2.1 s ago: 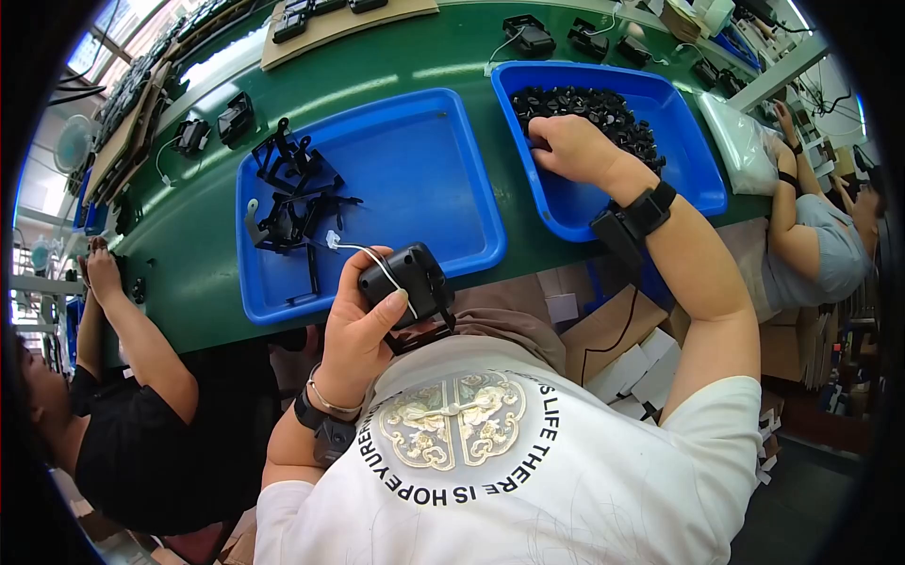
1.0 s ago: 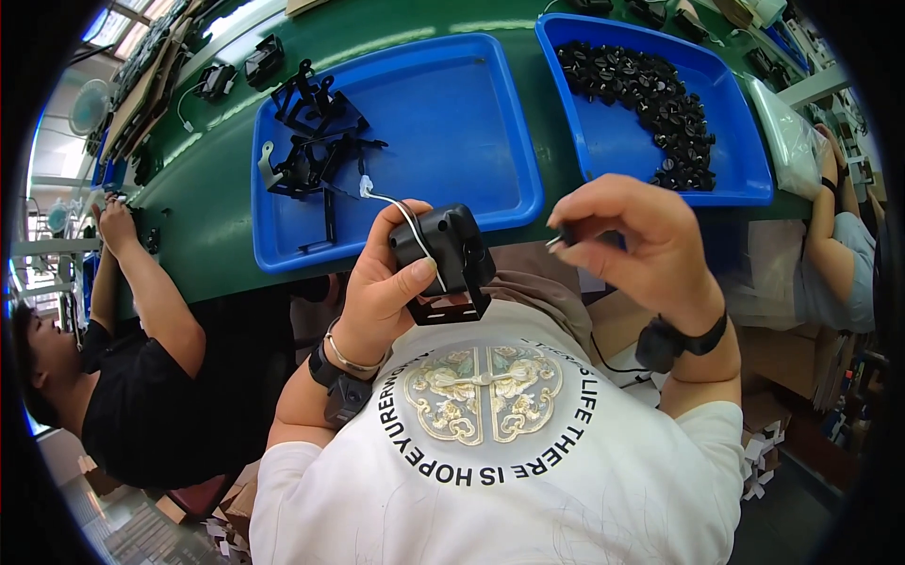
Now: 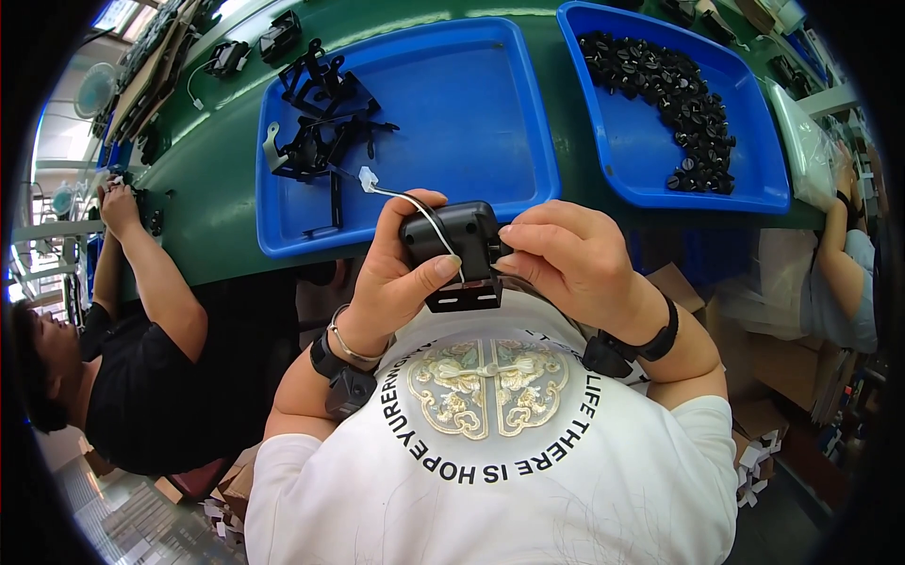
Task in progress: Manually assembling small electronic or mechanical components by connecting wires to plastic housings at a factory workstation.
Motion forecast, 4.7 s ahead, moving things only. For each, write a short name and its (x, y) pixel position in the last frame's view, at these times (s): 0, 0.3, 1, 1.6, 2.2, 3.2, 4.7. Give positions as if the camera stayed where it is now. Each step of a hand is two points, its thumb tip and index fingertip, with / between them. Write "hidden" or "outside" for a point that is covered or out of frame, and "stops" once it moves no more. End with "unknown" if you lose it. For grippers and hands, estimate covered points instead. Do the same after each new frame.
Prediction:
black housing with white wire and bracket: (451, 246) (454, 245) (442, 240) (432, 235) (428, 230) (427, 223) (386, 279)
small black thumb screw: (502, 249) (505, 251) (504, 234) (492, 228) (487, 221) (479, 213) (410, 282)
left hand: (456, 263)/(440, 197) (471, 273)/(438, 194) (461, 265)/(426, 197) (453, 257)/(419, 194) (451, 251)/(417, 184) (451, 244)/(413, 180) (401, 297)/(377, 244)
right hand: (504, 262)/(513, 239) (502, 249)/(517, 228) (498, 248)/(504, 231) (492, 238)/(499, 222) (486, 223)/(493, 201) (471, 216)/(489, 203) (419, 336)/(412, 250)

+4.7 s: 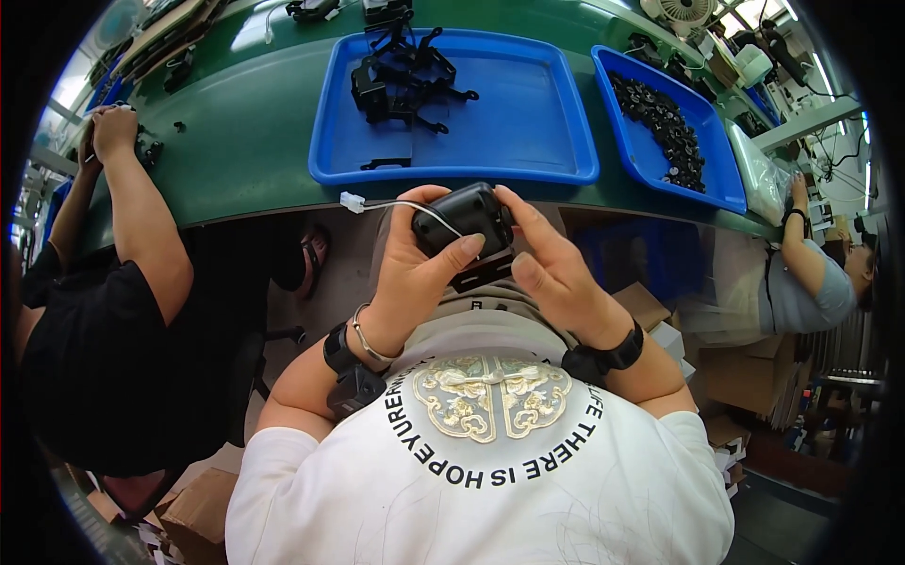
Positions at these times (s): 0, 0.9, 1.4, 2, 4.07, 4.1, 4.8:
black housing with white wire and bracket: (461, 227) (486, 160) (507, 152) (497, 137) (534, 186) (534, 187) (550, 219)
small black thumb screw: (505, 218) (528, 154) (545, 149) (535, 134) (586, 193) (582, 197) hidden
left hand: (482, 242)/(452, 195) (502, 176)/(460, 130) (522, 167)/(479, 125) (518, 153)/(469, 116) (551, 189)/(512, 153) (551, 192)/(513, 156) (570, 242)/(536, 188)
right hand: (522, 262)/(497, 198) (567, 217)/(541, 150) (593, 221)/(573, 141) (606, 210)/(556, 141) (608, 186)/(590, 147) (599, 190)/(581, 152) (594, 220)/(564, 187)

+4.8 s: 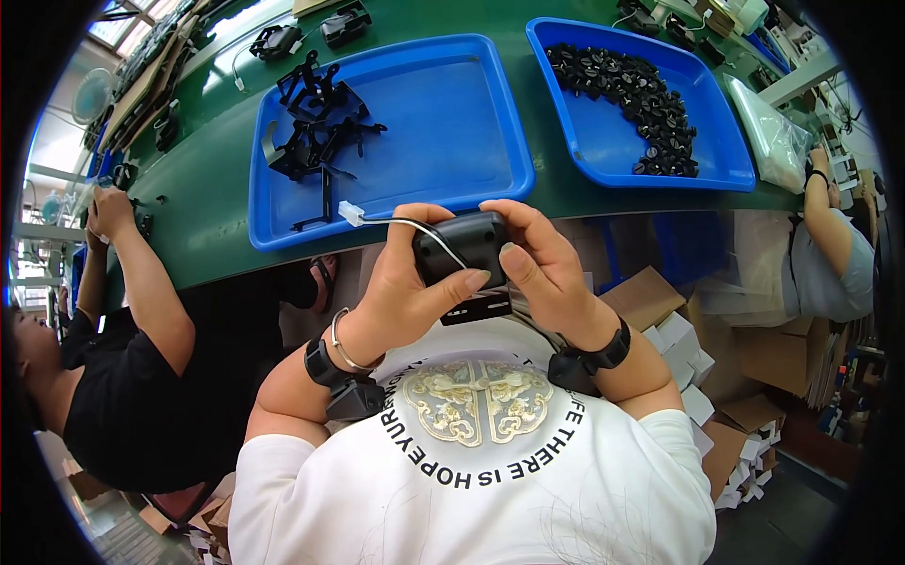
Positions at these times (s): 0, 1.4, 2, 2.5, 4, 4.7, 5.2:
black housing with white wire and bracket: (461, 254) (475, 248) (449, 241) (428, 202) (427, 226) (417, 215) (417, 211)
left hand: (482, 279)/(448, 219) (474, 289)/(463, 205) (441, 234)/(445, 189) (404, 209)/(431, 181) (423, 228)/(410, 182) (419, 230)/(400, 177) (418, 231)/(395, 171)
right hand: (506, 252)/(484, 210) (492, 226)/(478, 201) (586, 100)/(587, 91) (608, 96)/(617, 95) (463, 247)/(478, 219) (469, 215)/(472, 209) (466, 226)/(472, 216)

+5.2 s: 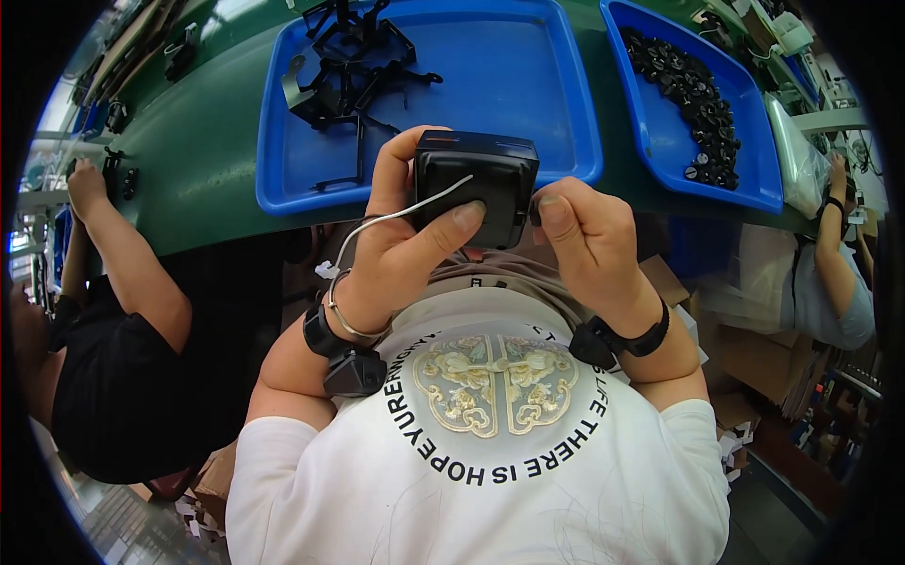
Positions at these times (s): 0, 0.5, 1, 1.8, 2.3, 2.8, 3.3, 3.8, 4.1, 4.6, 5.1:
black housing with white wire and bracket: (475, 189) (466, 188) (465, 193) (458, 185) (476, 192) (476, 205) (484, 210) (490, 208) (493, 211) (477, 198) (484, 208)
small black thumb screw: (536, 210) (531, 204) (531, 209) (524, 198) (541, 192) (525, 179) (542, 194) (538, 188) (536, 185) (532, 179) hidden
left hand: (475, 214)/(450, 137) (468, 204)/(444, 137) (471, 207)/(449, 140) (461, 204)/(430, 138) (474, 198)/(448, 143) (488, 220)/(471, 163) (494, 240)/(485, 173) (496, 240)/(480, 175) (503, 240)/(486, 179) (496, 230)/(472, 169) (491, 235)/(470, 172)
right hand: (526, 213)/(529, 199) (529, 221)/(536, 188) (525, 221)/(534, 201) (542, 208)/(534, 174) (533, 205)/(539, 186) (551, 212)/(543, 191) (546, 203)/(523, 170) (545, 194)/(521, 170) (547, 200)/(526, 167) (578, 210)/(528, 171) (549, 204)/(516, 181)

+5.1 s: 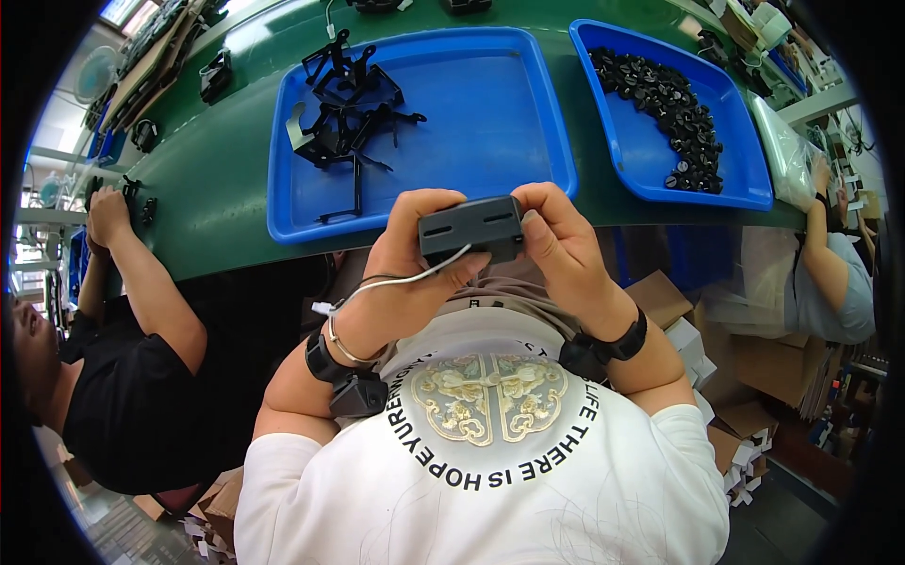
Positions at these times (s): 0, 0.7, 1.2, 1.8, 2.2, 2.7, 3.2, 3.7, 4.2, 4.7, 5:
black housing with white wire and bracket: (470, 232) (466, 229) (427, 208) (409, 184) (394, 179) (404, 172) (406, 169) (465, 212) (482, 202) (491, 164) (490, 120)
small black thumb screw: hidden hidden (481, 191) (460, 161) (443, 152) (452, 145) (460, 148) (522, 197) hidden hidden hidden
left hand: (478, 256)/(454, 200) (468, 251)/(445, 196) (439, 225)/(398, 178) (424, 205)/(377, 165) (407, 196)/(363, 166) (421, 194)/(374, 155) (426, 193)/(375, 143) (463, 218)/(443, 150) (416, 184)/(440, 164) (432, 167)/(438, 111) (442, 127)/(426, 70)
right hand: (527, 224)/(499, 206) (527, 203)/(491, 199) (494, 294)/(482, 173) (500, 267)/(481, 147) (462, 280)/(454, 148) (459, 274)/(460, 145) (531, 266)/(492, 137) (520, 223)/(508, 153) (526, 220)/(522, 149) (559, 158)/(527, 107) (557, 92)/(518, 67)

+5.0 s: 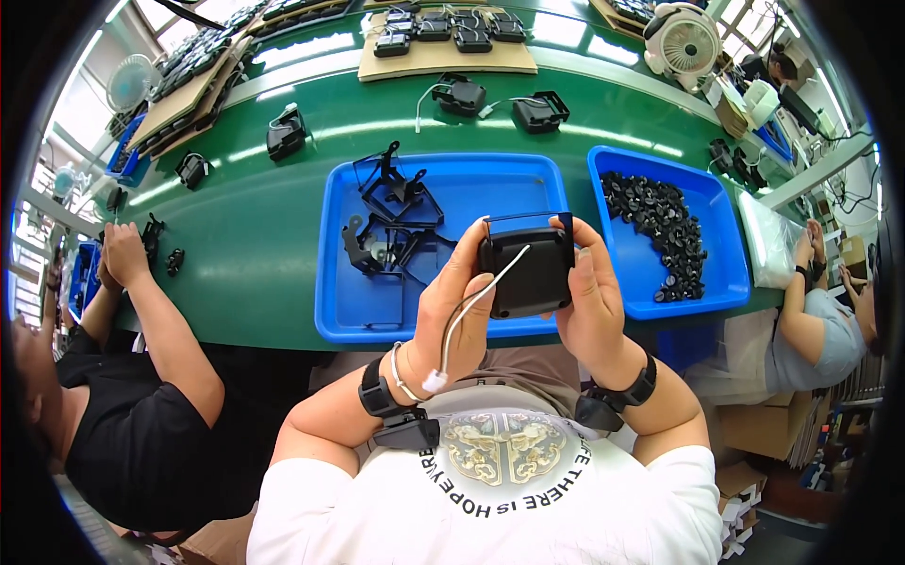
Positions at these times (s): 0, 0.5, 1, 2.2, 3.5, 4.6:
black housing with white wire and bracket: (526, 268) (548, 191) (632, 108) (622, 125) (622, 125) hidden
black housing with white wire: (392, 44) (392, 44) (392, 44) (367, 43) (401, 17) (445, 366)
left hand: (491, 275)/(481, 220) (509, 210)/(505, 141) (582, 304)/(607, 267) (361, 14)/(353, 8) (409, 44)/outside (442, 399)/(439, 333)
right hand: (581, 254)/(552, 220) (610, 164)/(568, 138) (654, 98)/(645, 97) (550, 346)/(542, 330) (533, 328)/(543, 299) (437, 411)/(426, 329)

